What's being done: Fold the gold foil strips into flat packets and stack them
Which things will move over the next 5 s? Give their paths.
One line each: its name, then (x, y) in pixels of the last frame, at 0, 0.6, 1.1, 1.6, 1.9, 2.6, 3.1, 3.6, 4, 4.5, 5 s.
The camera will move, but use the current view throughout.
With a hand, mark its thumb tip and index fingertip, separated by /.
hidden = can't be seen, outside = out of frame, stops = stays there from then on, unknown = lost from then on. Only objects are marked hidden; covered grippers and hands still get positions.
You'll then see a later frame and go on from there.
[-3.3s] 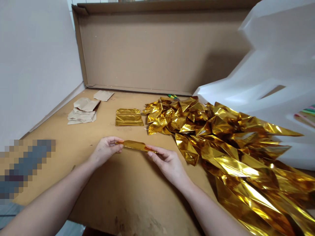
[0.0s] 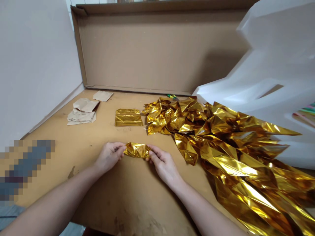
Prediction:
folded gold foil piece: (136, 150) (137, 150) (135, 147) (134, 146) (157, 126) (153, 125) hidden hidden hidden hidden hidden
gold foil sheet with paper backing: (128, 117) (128, 117) (128, 117) (128, 117) (128, 117) (128, 117) (128, 117) (128, 114) (127, 114) (135, 133) (140, 149)
left hand: (126, 147)/(126, 154) (126, 146)/(125, 154) (125, 143)/(124, 148) (125, 140)/(123, 147) (121, 134)/(123, 138) (121, 133)/(123, 139) (124, 133)/(124, 141) (123, 134)/(124, 141) (123, 133)/(123, 140) (123, 137)/(122, 131) (129, 145)/(127, 134)
right hand: (147, 150)/(141, 145) (147, 150)/(140, 145) (148, 149)/(146, 138) (149, 151)/(141, 149) (163, 137)/(161, 131) (157, 122)/(155, 117) (127, 124)/(127, 122) (129, 123)/(128, 124) (130, 121)/(128, 124) (146, 129)/(146, 134) (147, 140)/(146, 142)

